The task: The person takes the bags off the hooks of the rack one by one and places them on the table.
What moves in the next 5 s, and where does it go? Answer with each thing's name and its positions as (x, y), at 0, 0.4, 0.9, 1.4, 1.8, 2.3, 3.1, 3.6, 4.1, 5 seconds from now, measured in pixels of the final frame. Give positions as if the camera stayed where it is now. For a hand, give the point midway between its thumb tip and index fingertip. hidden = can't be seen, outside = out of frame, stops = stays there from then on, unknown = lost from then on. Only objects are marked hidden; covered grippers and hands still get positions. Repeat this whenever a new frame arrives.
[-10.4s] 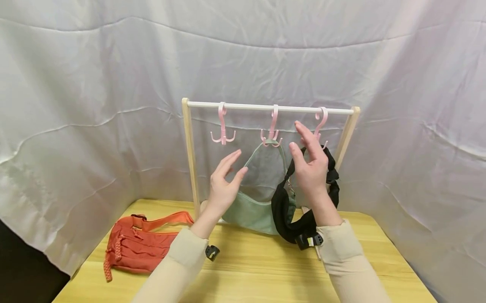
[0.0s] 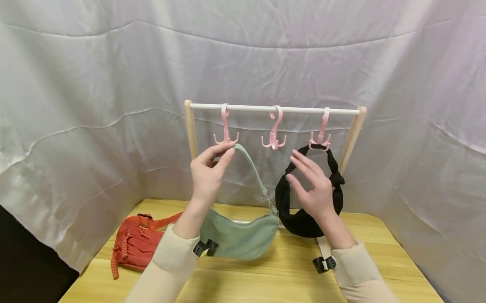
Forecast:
mint green shoulder bag: (240, 240) (243, 243) (242, 247) (238, 251) (236, 252) (238, 255) (248, 258) (252, 256) (257, 248) (260, 248)
left hand: (235, 147) (235, 150) (233, 153) (230, 155) (221, 153) (211, 155) (212, 171) (217, 181) (223, 188) (227, 203)
right hand: (291, 166) (283, 194) (274, 216) (271, 220) (271, 223) (275, 225) (286, 224) (292, 223) (297, 221) (300, 220)

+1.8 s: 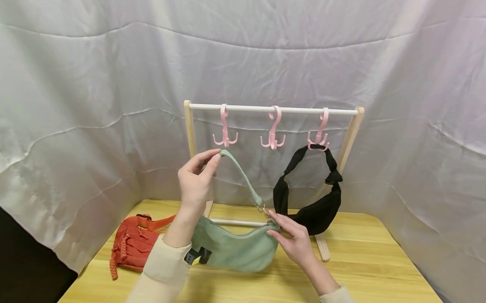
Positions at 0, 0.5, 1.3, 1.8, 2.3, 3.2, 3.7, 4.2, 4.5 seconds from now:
mint green shoulder bag: (235, 252) (238, 255) (247, 258) (251, 255) (256, 247) (260, 248) (260, 250) (261, 258) (262, 263)
left hand: (220, 154) (210, 155) (211, 171) (216, 181) (222, 188) (227, 202) (229, 209) (230, 215) (232, 219)
right hand: (270, 223) (274, 224) (285, 223) (291, 223) (295, 220) (299, 219) (300, 221) (301, 226) (300, 230)

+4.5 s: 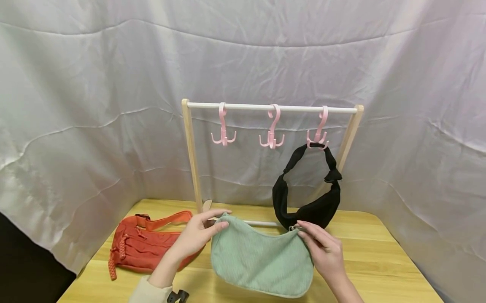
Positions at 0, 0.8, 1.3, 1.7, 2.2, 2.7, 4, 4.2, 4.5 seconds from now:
mint green shoulder bag: (262, 263) (258, 267) (256, 266) (255, 264) stops
left hand: (231, 219) (230, 224) (229, 226) (228, 226) (227, 226) (226, 229) stops
right hand: (300, 229) (292, 233) (288, 233) (285, 233) (283, 232) (280, 232) (277, 237) stops

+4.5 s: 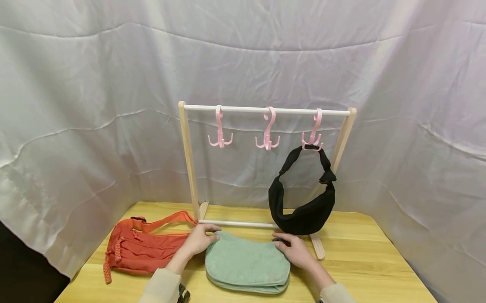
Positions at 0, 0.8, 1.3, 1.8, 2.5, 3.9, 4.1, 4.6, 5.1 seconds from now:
left hand: (222, 234) (224, 231) (229, 221) (239, 208) (257, 188) (287, 165) (289, 161) (294, 152) (298, 151)
right hand: (275, 238) (277, 239) (282, 233) (292, 218) (311, 185) (324, 124) (324, 117) (321, 115) (320, 119)

